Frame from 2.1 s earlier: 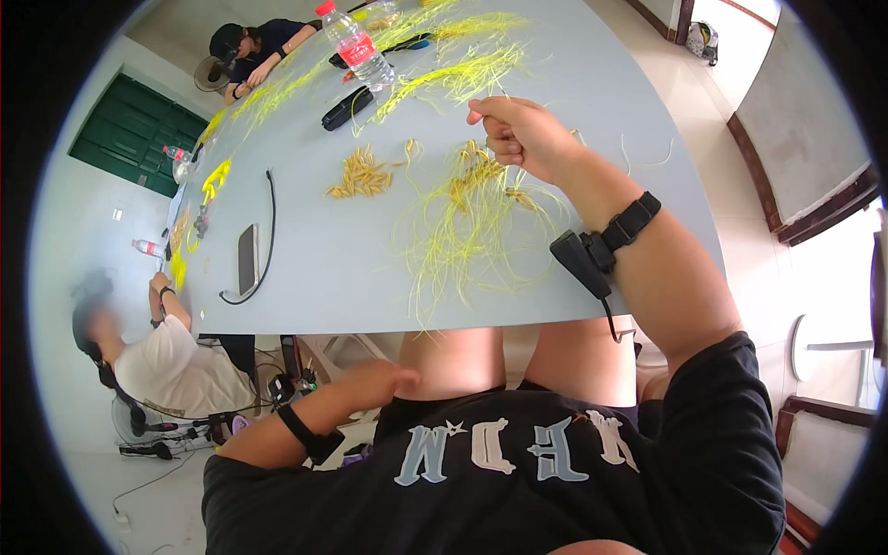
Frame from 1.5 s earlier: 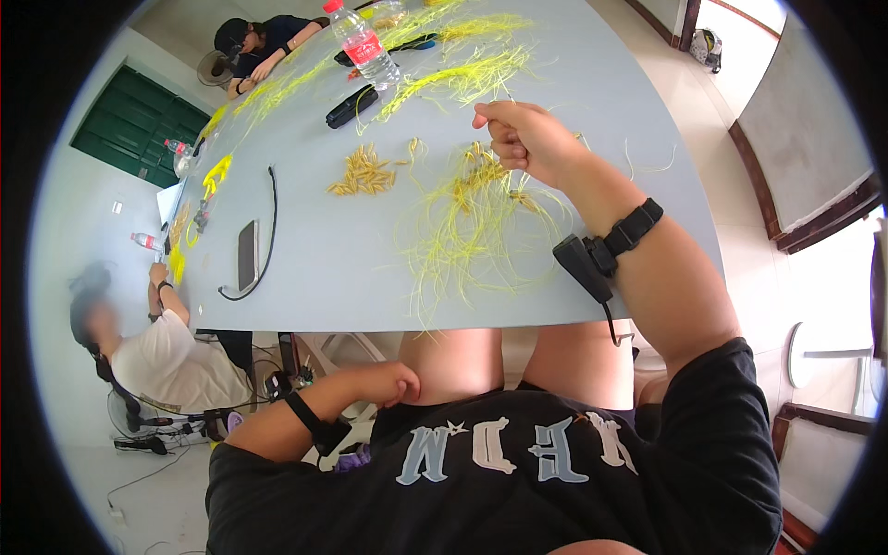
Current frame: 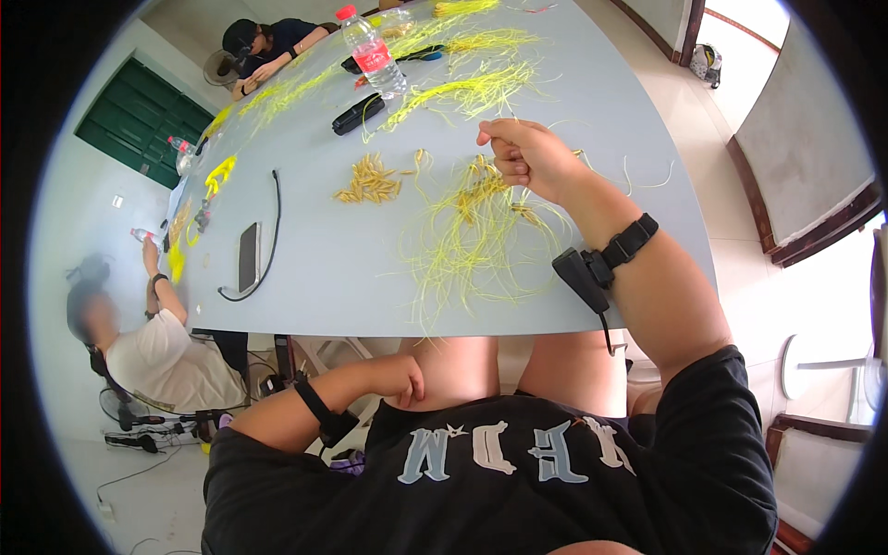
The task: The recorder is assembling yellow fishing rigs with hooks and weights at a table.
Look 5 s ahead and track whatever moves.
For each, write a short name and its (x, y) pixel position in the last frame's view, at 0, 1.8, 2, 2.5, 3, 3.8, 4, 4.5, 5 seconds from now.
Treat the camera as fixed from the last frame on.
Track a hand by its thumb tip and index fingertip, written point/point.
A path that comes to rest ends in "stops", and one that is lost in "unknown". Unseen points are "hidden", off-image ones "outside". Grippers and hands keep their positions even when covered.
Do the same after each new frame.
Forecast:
yellow fishing line strand: (511, 118) (509, 121) (516, 112) (518, 109) (505, 132) (509, 157) (504, 126) (501, 170) (505, 184)
left hand: (402, 395)/(415, 401) (405, 406)/(420, 414) (414, 309)/(407, 303) (401, 173)/(400, 166) (402, 175)/(400, 169) (478, 126)/(481, 129) (481, 130)/(485, 126) (480, 163)/(495, 145) (485, 178)/(498, 159)
right hand: (486, 126)/(486, 142) (483, 128)/(482, 143) (501, 118)/(492, 133) (503, 111)/(493, 136) (485, 134)/(492, 141) (527, 156)/(532, 137) (523, 145)/(520, 123) (504, 163)/(498, 137) (502, 182)/(479, 139)

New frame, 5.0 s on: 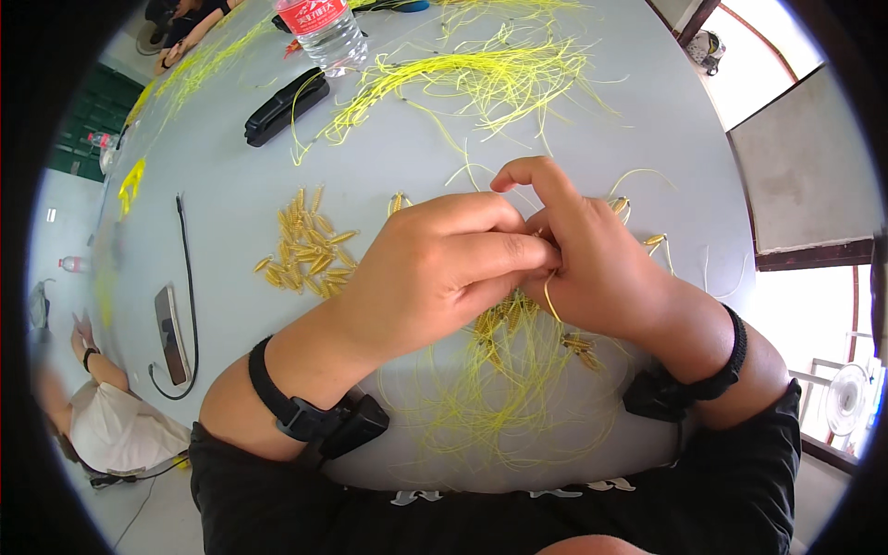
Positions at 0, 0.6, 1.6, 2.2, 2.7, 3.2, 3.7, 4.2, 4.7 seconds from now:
yellow fishing line strand: (548, 289) (566, 314) (528, 187) (526, 180) (530, 189) (529, 184) (505, 183) (510, 191) (506, 192)
gold spring coil weight: hidden hidden hidden (473, 173) (475, 167) (477, 173) (501, 197) (510, 199) (507, 202)
left hand: (516, 271)/(550, 254) (524, 307)/(548, 294) (488, 197)/(495, 177) (475, 182)/(453, 149) (476, 181)/(461, 160) (478, 192)/(463, 165) (501, 217)/(467, 150) (505, 217)/(490, 170) (485, 206)/(481, 165)
right hand: (534, 263)/(506, 187) (522, 300)/(490, 206) (540, 200)/(543, 197) (548, 192)/(555, 193) (552, 201)/(556, 202) (547, 194)/(551, 196) (530, 197)/(516, 174) (530, 189)/(518, 182) (531, 188)/(521, 183)

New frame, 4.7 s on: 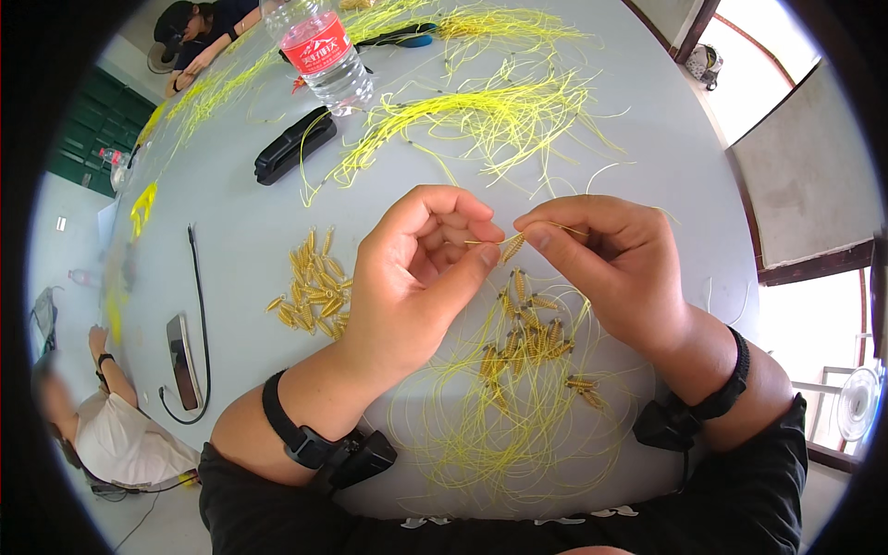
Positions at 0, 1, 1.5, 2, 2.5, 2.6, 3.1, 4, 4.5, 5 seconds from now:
gold spring coil weight: (512, 248) (512, 248) (515, 247) (515, 246) (516, 247) (518, 247) (517, 245) (519, 265) hidden hidden
left hand: (490, 253)/(486, 213) (488, 256)/(477, 211) (484, 251)/(473, 213) (479, 246)/(474, 215) (461, 238)/(466, 201) (467, 237)/(469, 196) (500, 251)/(502, 234) (493, 247)/(501, 234) (502, 255)/(504, 230) (499, 257)/(500, 239)
right hand: (535, 235)/(525, 228) (534, 235)/(525, 228) (535, 233)/(526, 226) (536, 234)/(526, 224) (536, 232)/(526, 226) (537, 232)/(527, 225) (537, 234)/(525, 225) (530, 256)/(519, 253) (531, 252)/(530, 252) (530, 252)/(532, 253)

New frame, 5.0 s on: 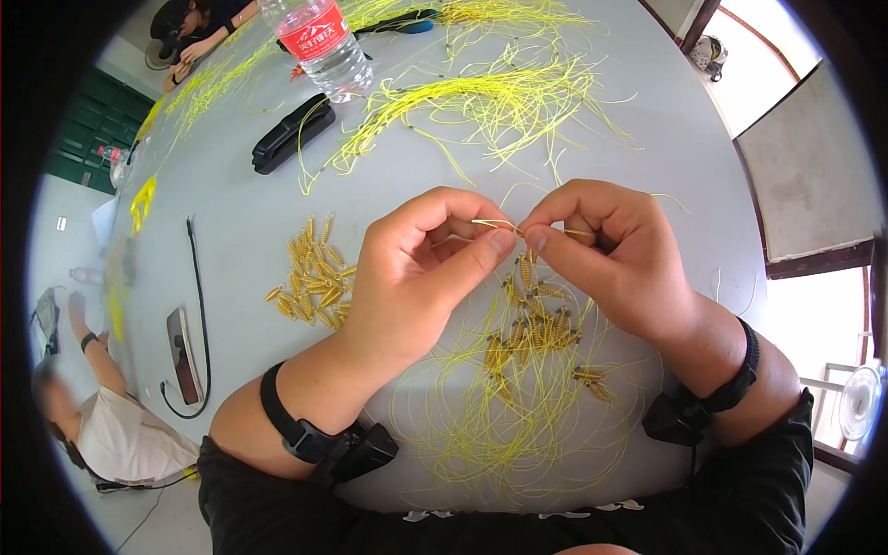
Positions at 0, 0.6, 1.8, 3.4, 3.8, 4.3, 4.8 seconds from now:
yellow fishing line strand: (513, 228) (504, 230) (531, 207) (546, 246) (512, 190) (518, 158) (528, 224)
gold spring coil weight: hidden hidden (540, 261) hidden (562, 236) (601, 195) (569, 244)
left hand: (502, 243)/(503, 225) (480, 237)/(496, 246) (503, 243)/(513, 235) (504, 241)/(513, 225) (438, 182)/(449, 177) (398, 159)/(420, 166) (530, 292)/(522, 302)
right hand: (534, 238)/(536, 239) (529, 247)/(526, 243) (574, 190)/(600, 130) (532, 254)/(509, 241) (547, 204)/(537, 206) (599, 158)/(585, 162) (551, 204)/(551, 200)

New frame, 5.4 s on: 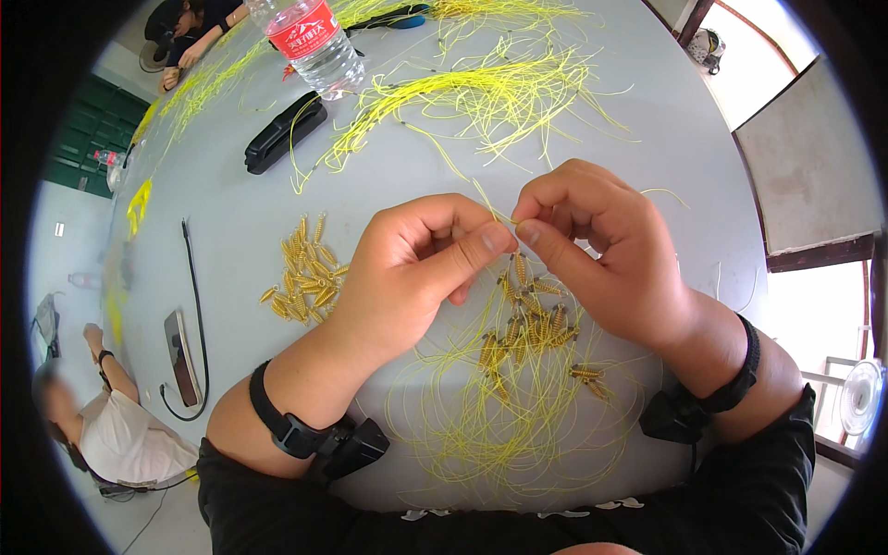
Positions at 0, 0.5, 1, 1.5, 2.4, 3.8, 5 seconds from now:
yellow fishing line strand: (505, 219) (505, 227) (514, 244) (536, 183) (541, 169) (526, 220) (529, 243)
gold spring coil weight: hidden hidden hidden (508, 230) (476, 243) (465, 232) hidden
left hand: (505, 238)/(500, 256) (510, 249)/(502, 265) (513, 278)/(498, 281) (490, 261)/(506, 210) (507, 241)/(529, 226) (493, 225)/(507, 219) (499, 244)/(516, 244)
right hand: (531, 232)/(528, 219) (529, 237)/(520, 226) (523, 245)/(526, 236) (598, 201)/(583, 171) (710, 153)/(678, 124) (544, 229)/(539, 212) (544, 246)/(544, 230)

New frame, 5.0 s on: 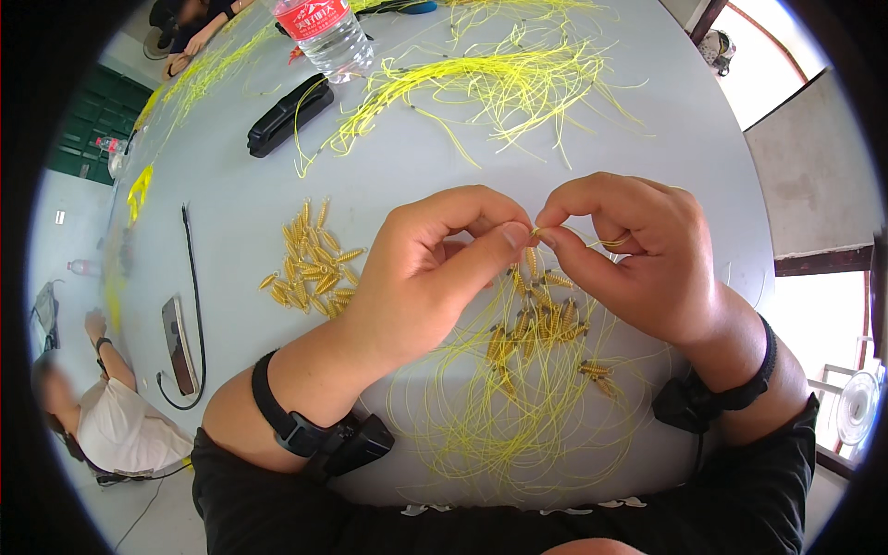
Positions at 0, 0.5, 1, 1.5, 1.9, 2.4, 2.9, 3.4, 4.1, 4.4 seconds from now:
yellow fishing line strand: (544, 233) (545, 232) (546, 229) (557, 197) (563, 190) (527, 221) (517, 252) (540, 212) (558, 242) (563, 243)
gold spring coil weight: hidden hidden hidden (522, 230) (528, 225) (489, 188) (492, 188) (501, 204) hidden hidden
left hand: (513, 234)/(529, 234) (517, 241)/(533, 233) (506, 232)/(528, 230) (525, 234)/(538, 219) (529, 243)/(531, 224) (497, 206)/(492, 189) (494, 197)/(494, 182) (498, 210)/(501, 194) (498, 214)/(513, 208) (543, 269)/(548, 258)
right hand: (560, 237)/(560, 221) (560, 235)/(555, 218) (563, 230)/(556, 213) (593, 184)/(589, 167) (607, 173)/(603, 152) (570, 239)/(571, 235) (552, 361)/(564, 361) (566, 236)/(588, 262) (630, 148)/(621, 194) (620, 182)/(610, 217)

